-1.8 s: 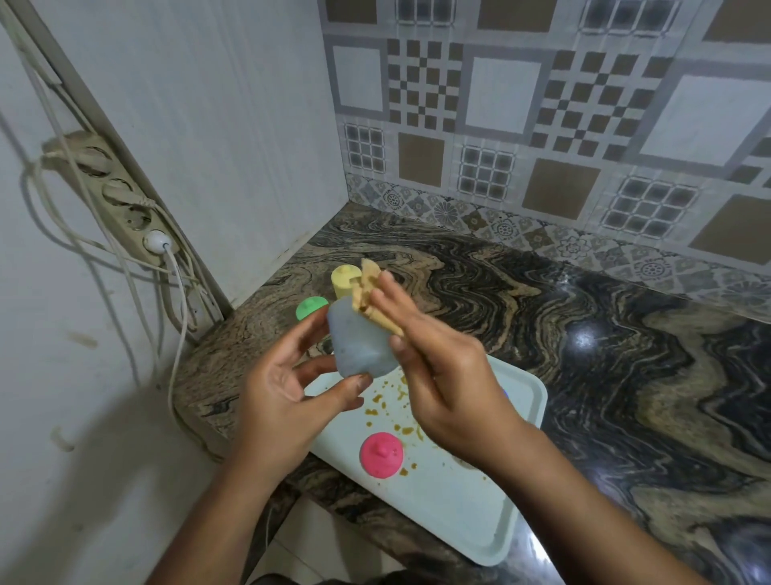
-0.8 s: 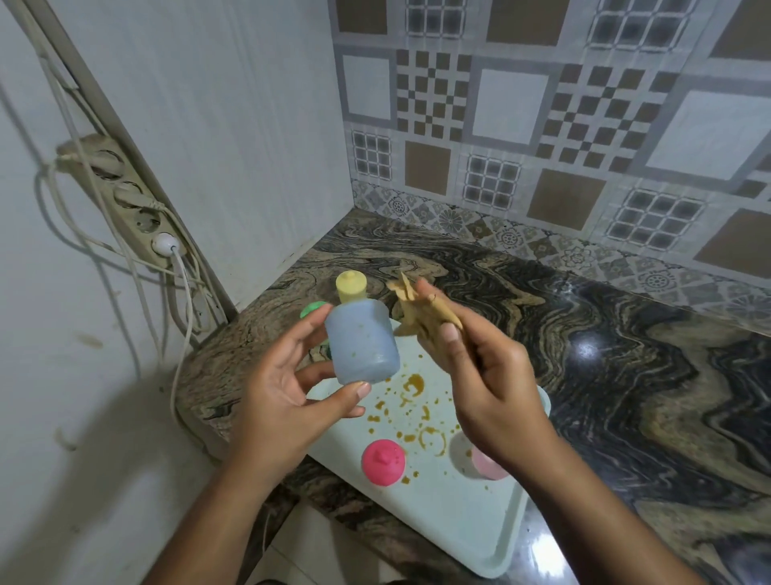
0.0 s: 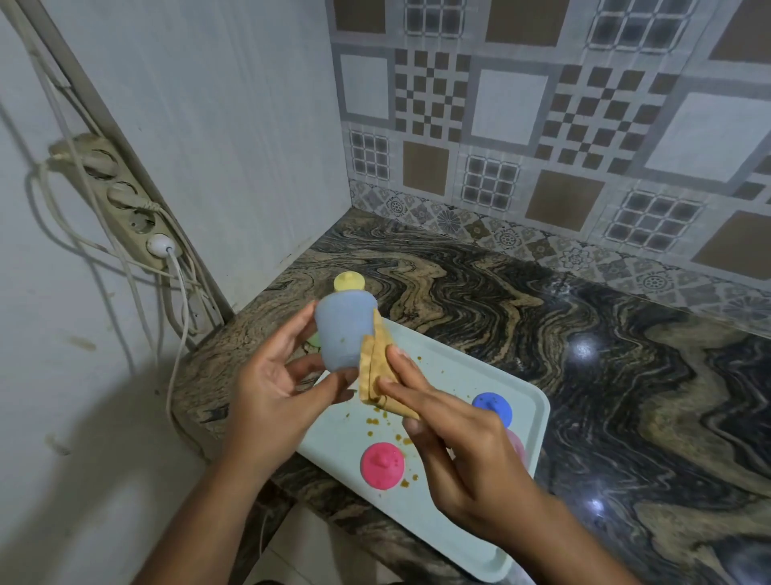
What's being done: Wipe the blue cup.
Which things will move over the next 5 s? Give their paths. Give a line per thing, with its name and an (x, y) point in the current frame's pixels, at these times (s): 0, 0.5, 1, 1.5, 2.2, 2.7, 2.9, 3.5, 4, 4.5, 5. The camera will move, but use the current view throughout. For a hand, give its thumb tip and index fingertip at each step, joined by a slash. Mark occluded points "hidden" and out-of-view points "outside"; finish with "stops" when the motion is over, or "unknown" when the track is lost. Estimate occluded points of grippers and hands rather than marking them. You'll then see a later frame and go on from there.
translucent blue cup: (346, 328) (356, 335) (354, 352) (335, 328) (355, 353) (356, 346) (357, 352) (333, 329) (358, 346) (344, 322) (364, 337)
folded tan cloth: (377, 367) (430, 318) (368, 322) (392, 395) (359, 309) (368, 312) (376, 323) (416, 381) (366, 301) (388, 383) (418, 306)
left hand: (367, 374)/(319, 300) (361, 393)/(326, 301) (374, 399)/(338, 316) (342, 384)/(304, 307) (370, 405)/(333, 315) (361, 400)/(329, 316) (367, 406)/(343, 323) (343, 380)/(304, 301) (368, 390)/(328, 302) (355, 372)/(308, 295) (370, 390)/(329, 304)
right hand: (407, 410)/(385, 376) (449, 332)/(430, 291) (394, 362)/(374, 325) (414, 414)/(387, 387) (401, 346)/(372, 312) (398, 345)/(377, 306) (402, 362)/(386, 321) (439, 387)/(414, 358) (394, 343)/(378, 298) (410, 410)/(383, 382) (434, 324)/(418, 281)

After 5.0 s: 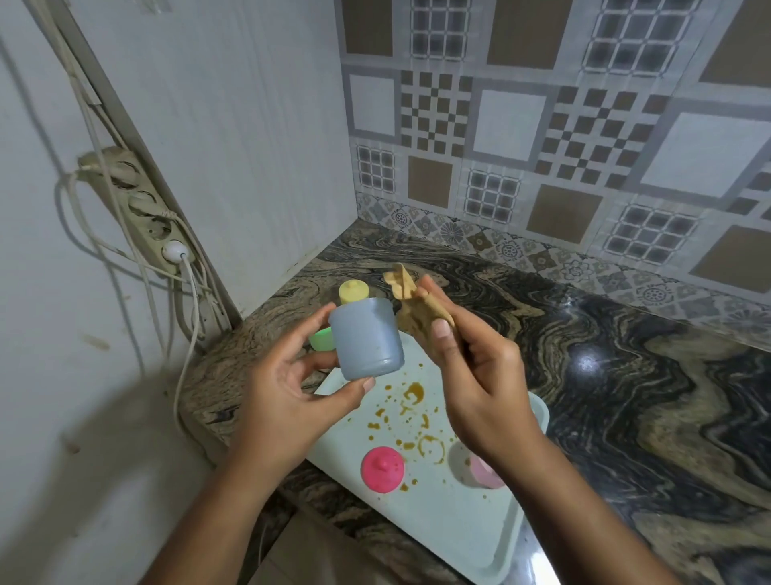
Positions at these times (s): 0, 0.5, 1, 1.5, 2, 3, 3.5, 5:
translucent blue cup: (366, 338) (350, 333) (350, 312) (351, 296) (360, 275) (367, 281) (376, 281) (372, 274)
folded tan cloth: (417, 308) (379, 335) (415, 354) (364, 263) (384, 324) (389, 281) (433, 317) (439, 310)
left hand: (371, 388)/(334, 306) (374, 379)/(325, 305) (357, 360)/(322, 288) (360, 333)/(330, 258) (368, 311)/(337, 244) (375, 318)/(354, 254) (377, 317)/(356, 248) (371, 317)/(347, 243)
right hand: (432, 325)/(417, 285) (404, 378)/(389, 334) (431, 363)/(416, 329) (381, 295)/(371, 262) (403, 351)/(389, 319) (406, 320)/(394, 284) (448, 320)/(434, 298) (458, 306)/(434, 286)

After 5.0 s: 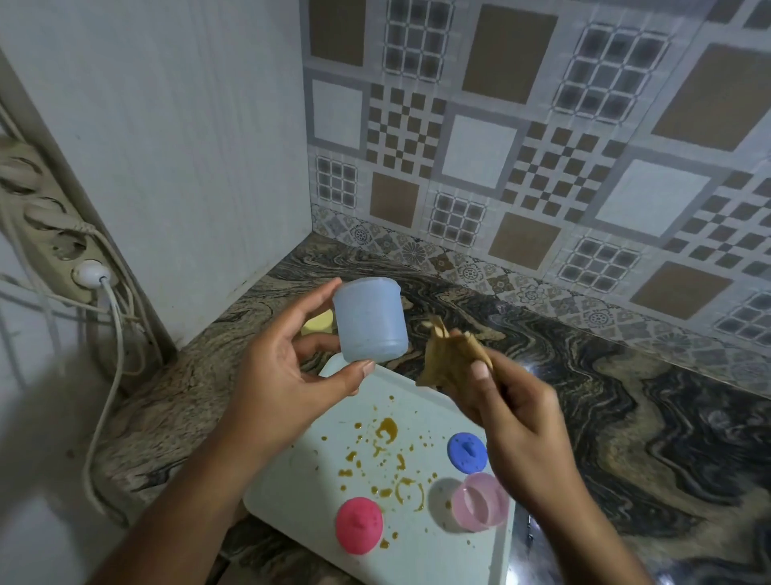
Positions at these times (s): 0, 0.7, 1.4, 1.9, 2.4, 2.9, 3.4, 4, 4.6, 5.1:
translucent blue cup: (370, 320) (371, 334) (374, 314) (373, 320) (370, 307) (382, 309) (368, 317) (384, 307) (389, 297) (388, 296)
folded tan cloth: (451, 363) (390, 302) (454, 359) (392, 282) (398, 362) (462, 321) (392, 298) (454, 311) (420, 286) (444, 346)
left hand: (370, 372)/(338, 281) (376, 381)/(353, 288) (373, 370)/(345, 271) (382, 375)/(356, 278) (378, 362)/(342, 272) (379, 368)/(350, 266) (382, 370)/(360, 281) (380, 367)/(359, 279) (386, 355)/(365, 264) (387, 354)/(360, 271)
right hand: (471, 358)/(444, 337) (407, 353)/(399, 306) (472, 359)/(454, 332) (408, 328)/(401, 279) (415, 411)/(402, 367) (484, 333)/(470, 295) (416, 346)/(401, 307) (466, 338)/(476, 291) (437, 338)/(429, 286) (465, 353)/(451, 320)

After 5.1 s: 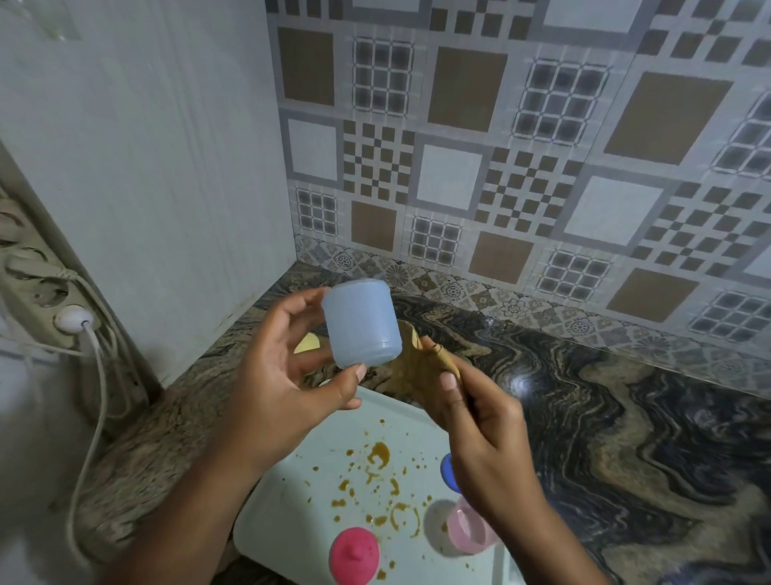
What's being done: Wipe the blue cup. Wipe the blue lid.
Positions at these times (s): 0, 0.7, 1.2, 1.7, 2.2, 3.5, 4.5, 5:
translucent blue cup: (361, 322) (378, 334) (368, 327) (380, 339) (351, 310) (384, 380) (222, 427) (207, 430)
folded tan cloth: (419, 367) (407, 315) (437, 355) (402, 306) (403, 386) (427, 390) (276, 413) (257, 418)
left hand: (364, 379)/(334, 301) (382, 379)/(345, 287) (379, 376)/(345, 282) (381, 383)/(352, 293) (375, 367)/(329, 280) (393, 422)/(364, 345) (230, 440)/(234, 438) (214, 445)/(218, 438)
right hand: (439, 372)/(425, 341) (424, 360)/(421, 312) (465, 359)/(449, 330) (422, 350)/(412, 309) (429, 397)/(410, 362) (431, 383)/(411, 360) (281, 414)/(266, 406) (265, 420)/(254, 407)

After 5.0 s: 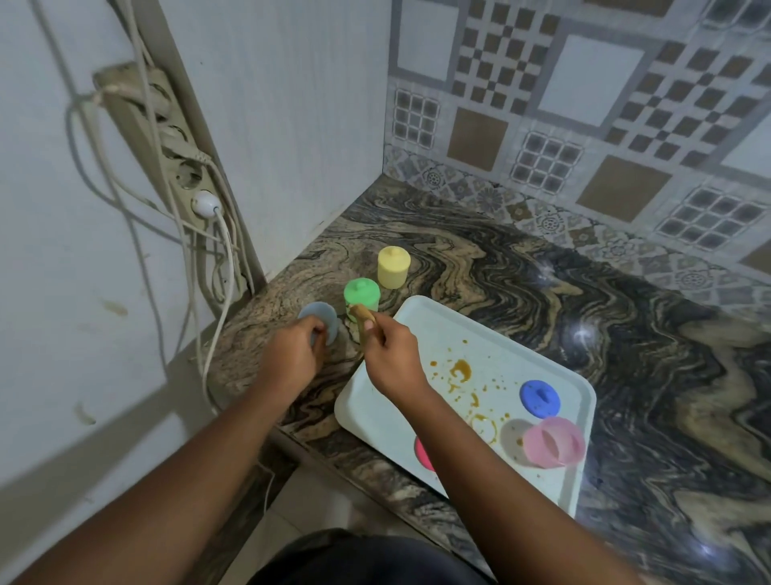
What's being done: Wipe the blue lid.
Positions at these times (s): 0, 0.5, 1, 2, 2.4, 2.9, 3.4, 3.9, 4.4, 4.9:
translucent blue cup: (318, 322) (335, 325) (356, 329) stops
folded tan cloth: (363, 318) (410, 320) (601, 365) (575, 357) (543, 335) (575, 329) (563, 334) (551, 339) (572, 369) (551, 352)
blue lid with knob: (540, 398) (540, 398) (540, 398) (558, 350) (530, 326) (579, 350) (551, 344) (577, 374) (555, 357) (547, 353)
left hand: (319, 336)/(322, 331) (370, 310)/(362, 292) (546, 377)/(557, 367) (543, 362)/(526, 325) (523, 344)/(505, 314) (576, 364)/(527, 324) (542, 363)/(513, 315) (571, 383)/(531, 343) (565, 389)/(505, 329) (536, 381)/(520, 334)
right hand: (371, 321)/(359, 309) (421, 312)/(405, 317) (612, 355)/(601, 377) (588, 352)/(563, 338) (551, 381)/(547, 342) (595, 345)/(575, 318) (579, 372)/(572, 334) (582, 373)/(566, 339) (581, 377)/(565, 341) (569, 393)/(561, 351)

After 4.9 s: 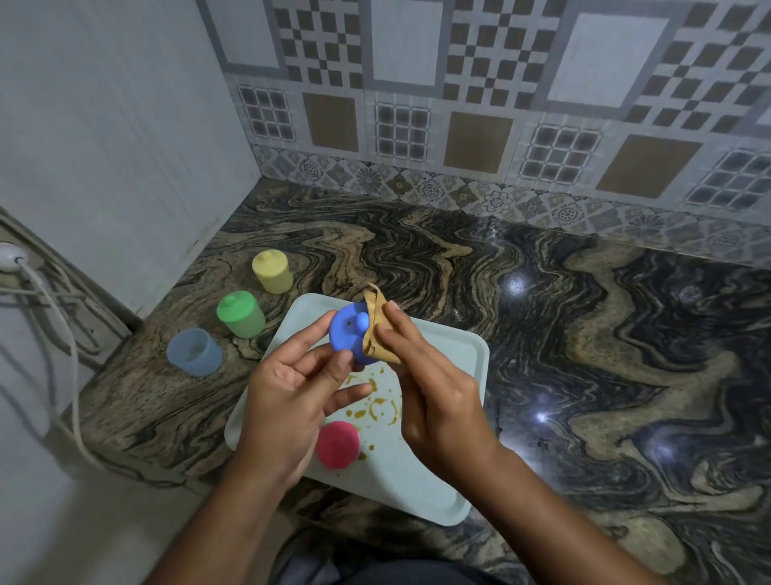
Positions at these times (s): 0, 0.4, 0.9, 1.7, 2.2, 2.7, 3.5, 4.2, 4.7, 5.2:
folded tan cloth: (377, 327) (398, 336) (412, 338) (413, 311) (407, 333) (396, 339) (407, 337) (425, 325) (416, 332) (409, 327)
blue lid with knob: (355, 332) (355, 335) (354, 335) (376, 351) (371, 338) (370, 348) (379, 348) (384, 353) (379, 333) (385, 346)
left hand: (352, 362)/(341, 316) (345, 354)/(331, 315) (344, 360)/(329, 321) (355, 373)/(353, 326) (365, 368)/(346, 319) (372, 369)/(353, 319) (370, 379)/(353, 332) (372, 361)/(360, 324) (371, 367)/(353, 311) (373, 375)/(369, 321)
right hand: (403, 363)/(385, 324) (415, 338)/(395, 304) (434, 329)/(412, 304) (423, 339)/(406, 312) (420, 352)/(401, 317) (422, 372)/(402, 342) (425, 370)/(408, 328) (443, 348)/(429, 313) (432, 359)/(420, 317) (428, 365)/(412, 327)

